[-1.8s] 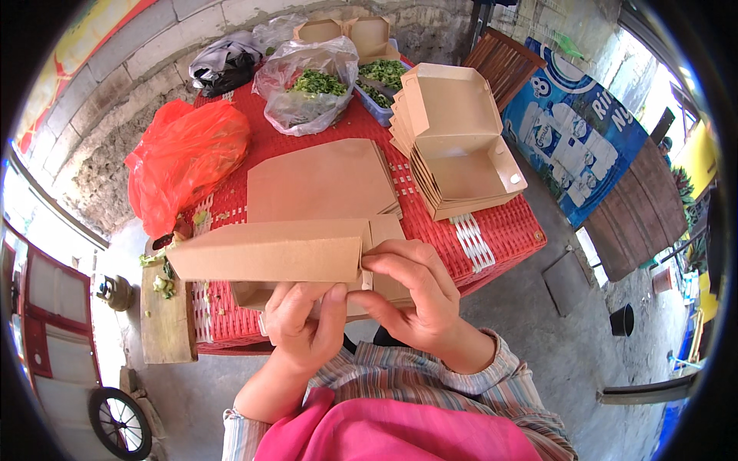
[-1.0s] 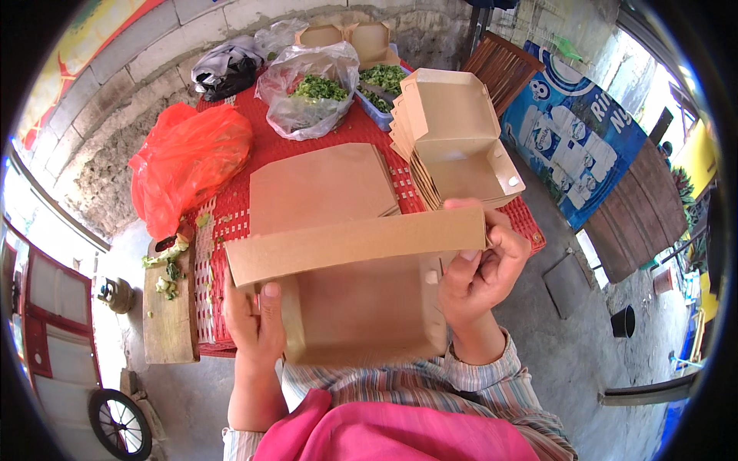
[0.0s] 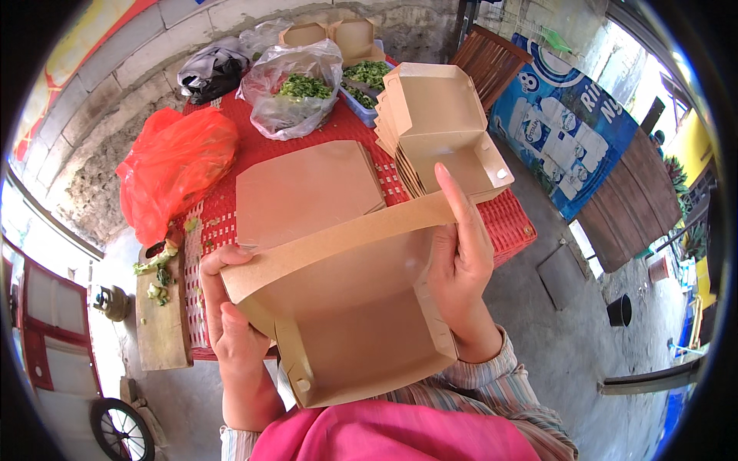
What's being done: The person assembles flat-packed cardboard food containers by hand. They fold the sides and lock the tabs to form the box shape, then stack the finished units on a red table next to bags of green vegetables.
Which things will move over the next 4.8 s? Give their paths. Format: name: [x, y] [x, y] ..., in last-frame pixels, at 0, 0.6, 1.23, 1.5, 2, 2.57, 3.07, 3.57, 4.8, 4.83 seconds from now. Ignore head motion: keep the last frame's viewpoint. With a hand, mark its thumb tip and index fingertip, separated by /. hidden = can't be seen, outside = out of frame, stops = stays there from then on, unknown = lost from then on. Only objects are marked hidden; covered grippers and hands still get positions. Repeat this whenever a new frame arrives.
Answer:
brown cardboard clamshell food box: [352, 300] [344, 308] [342, 320] [344, 328] [346, 336] [348, 313] [351, 328] [355, 340] stops
left hand: [220, 309]/[235, 250] [249, 302]/[250, 276] [216, 295]/[235, 275] [222, 294]/[239, 278] [223, 285]/[239, 284] [239, 312]/[242, 294] [235, 289]/[248, 299] [240, 277]/[254, 295] [357, 257]/[357, 251] [358, 258]/[357, 253]
right hand: [443, 217]/[441, 167] [432, 233]/[413, 186] [441, 250]/[406, 180] [422, 268]/[386, 209] [402, 275]/[388, 222] [425, 247]/[424, 192] [408, 261]/[405, 202] [410, 269]/[412, 246] [376, 262]/[381, 260] [376, 263]/[381, 260]

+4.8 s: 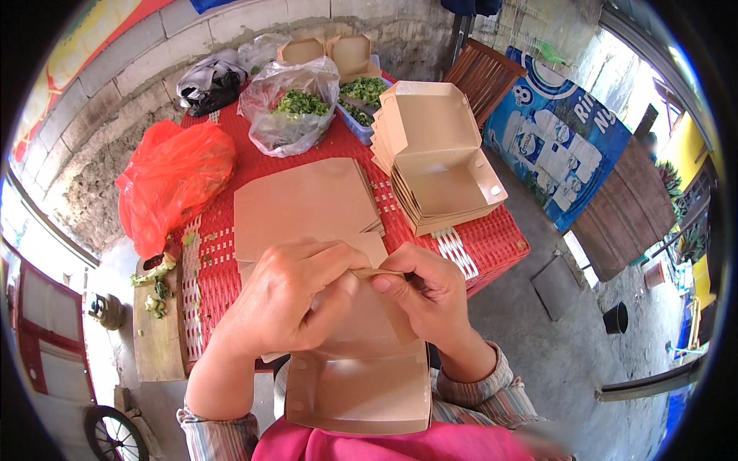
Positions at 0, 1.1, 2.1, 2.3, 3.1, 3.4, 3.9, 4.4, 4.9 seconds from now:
brown cardboard clamshell food box: [355, 352] [345, 348] [333, 261] [328, 262] [309, 281] [312, 281] [281, 221] [408, 129] [449, 121]
left hand: [356, 276]/[355, 271] [350, 247]/[332, 245] [250, 275]/[265, 265] [247, 272]/[259, 262] [252, 284]/[252, 277] [256, 283]/[260, 278] [214, 268]/[220, 249] [359, 182]/[386, 138] [407, 130]/[419, 96]
right hand: [373, 280]/[378, 278] [364, 296]/[382, 289] [398, 248]/[400, 213] [384, 264]/[388, 209] [379, 276]/[355, 244] [386, 272]/[359, 246] [375, 263]/[393, 195] [499, 180]/[511, 153] [509, 177]/[515, 158]

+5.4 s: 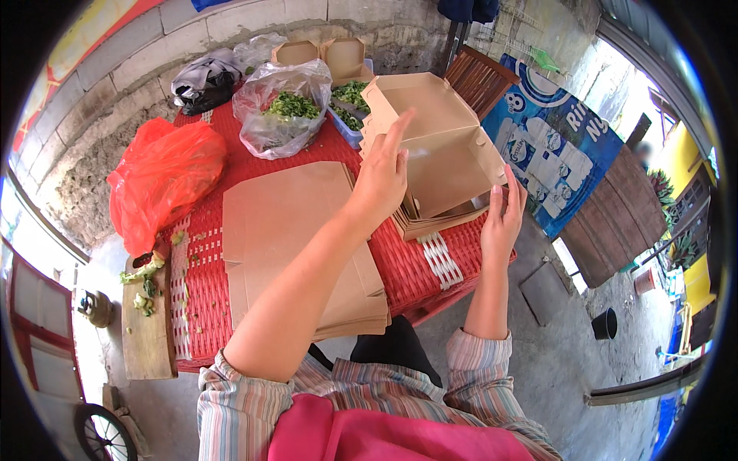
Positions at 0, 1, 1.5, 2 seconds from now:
brown cardboard clamshell food box: [432, 138] [430, 157] stops
left hand: [404, 151]/[407, 112] [387, 178]/[391, 134] [388, 184]/[390, 149] [350, 250]/[350, 201]
right hand: [499, 184]/[505, 166] [486, 204]/[490, 177] [481, 205]/[486, 186] [473, 227]/[473, 210]

